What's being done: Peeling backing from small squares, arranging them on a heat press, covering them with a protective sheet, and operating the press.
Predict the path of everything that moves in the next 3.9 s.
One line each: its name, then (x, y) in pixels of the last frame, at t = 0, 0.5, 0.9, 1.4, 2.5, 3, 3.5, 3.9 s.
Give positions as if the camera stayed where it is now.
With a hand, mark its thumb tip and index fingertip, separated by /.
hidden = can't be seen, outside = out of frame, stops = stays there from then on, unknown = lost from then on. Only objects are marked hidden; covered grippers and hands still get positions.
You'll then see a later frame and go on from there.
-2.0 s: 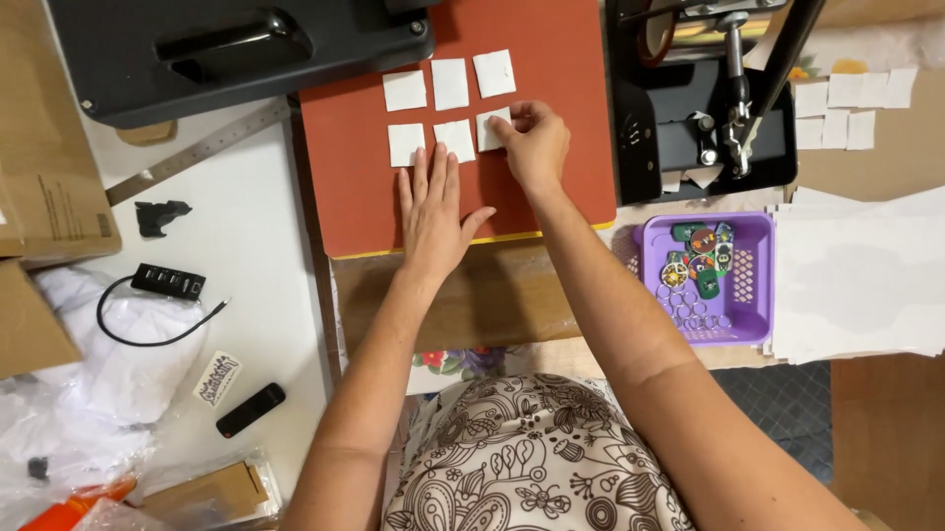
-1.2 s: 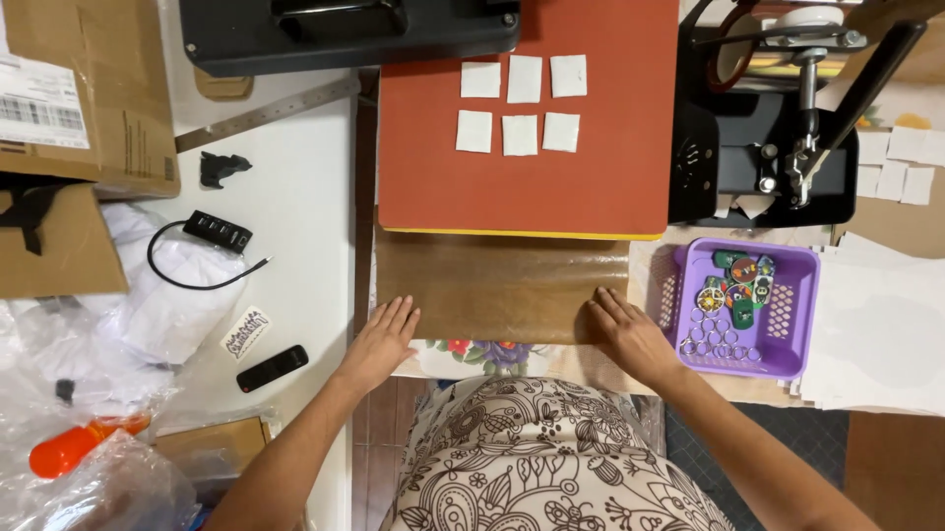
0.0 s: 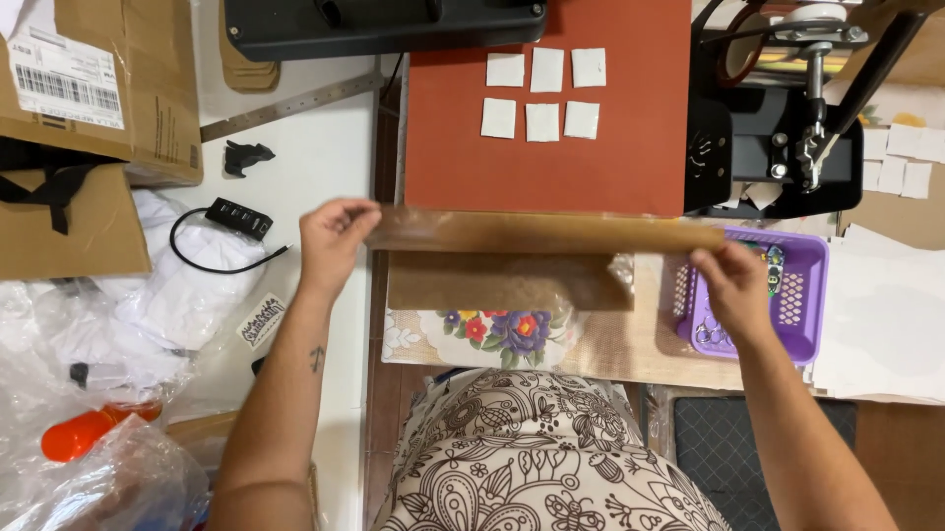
brown protective sheet: (524, 248) (539, 199) (530, 174) (539, 160) (523, 130) (527, 138) stops
black heat press top plate with lever: (384, 22) (384, 22) (384, 22) (384, 22) (384, 22) (384, 22) (291, 37) (406, 54)
left hand: (381, 213)/(377, 204) (386, 166)/(381, 159) (382, 124)/(374, 119) (380, 168)/(387, 184) (411, 195)/(399, 204) (371, 34)/(319, 1) (414, 34)/(384, 16) (443, 44)/(411, 30)
right hand: (676, 250)/(680, 248) (678, 65)/(673, 69) (660, 30)/(657, 35) outside unknown

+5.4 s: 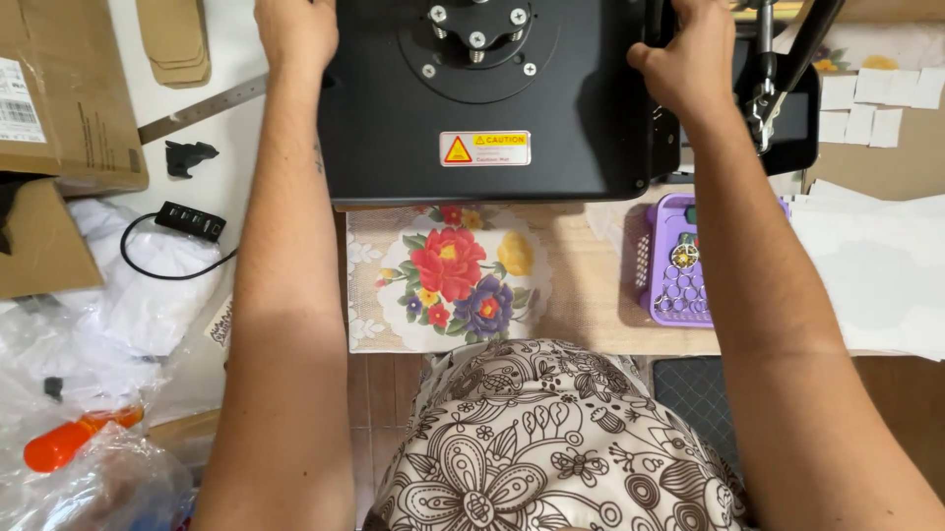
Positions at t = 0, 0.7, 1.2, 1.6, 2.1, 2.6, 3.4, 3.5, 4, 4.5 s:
black heat press top plate with lever: (484, 66) (488, 33) (494, 50) (494, 68) (494, 80) (585, 60) (607, 69) (597, 75) (565, 83) (534, 89)
left hand: outside outside outside outside outside (597, 96)/(595, 55) (627, 83)/(583, 72) (621, 83)/(569, 18) (602, 45)/outside (565, 29)/(500, 27)

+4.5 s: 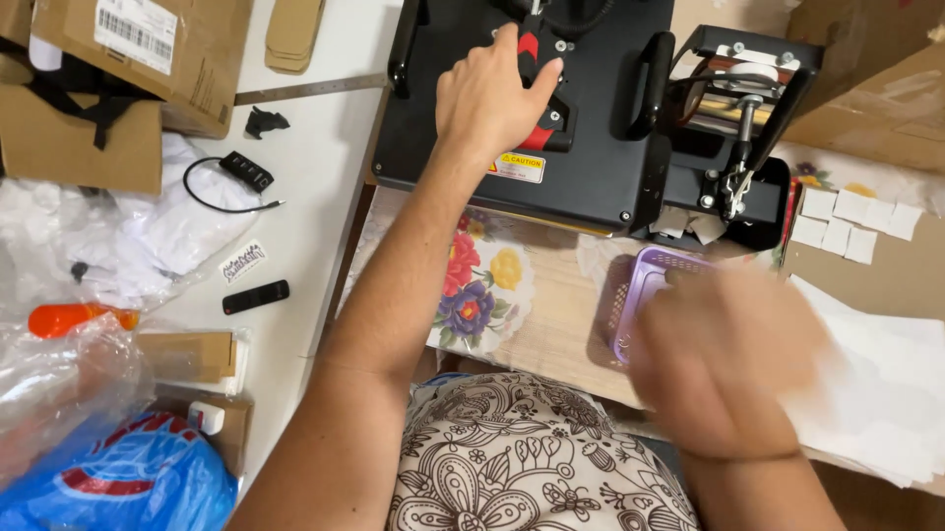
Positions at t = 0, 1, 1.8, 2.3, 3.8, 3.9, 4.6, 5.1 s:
black heat press top plate with lever: (524, 100) (500, 74) (505, 73) (504, 72) (507, 71) stops
left hand: (554, 65)/(512, 57) (538, 75)/(526, 41) (520, 70)/(514, 92) (523, 78)/(511, 106) (518, 76)/(509, 94) stops
right hand: (618, 220)/(581, 237) (506, 51)/(532, 47) (533, 72)/(540, 117) (536, 79)/(539, 122) (535, 80)/(538, 118) (537, 79)/(537, 118) (537, 82)/(535, 112) (534, 81)/(535, 108)

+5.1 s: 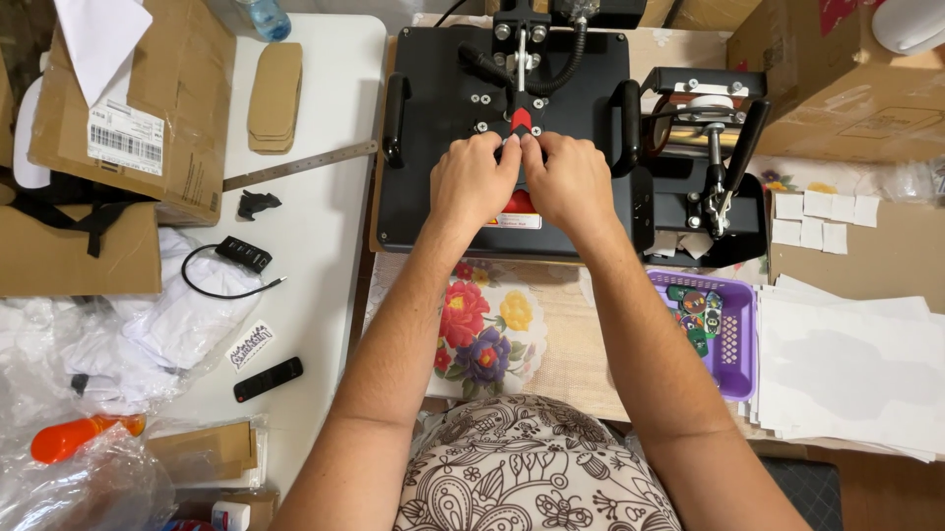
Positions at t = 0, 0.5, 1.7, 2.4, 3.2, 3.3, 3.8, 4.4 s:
black heat press top plate with lever: (508, 136) (509, 136) (509, 137) (508, 137) (500, 133) (501, 127) (504, 124) (527, 136)

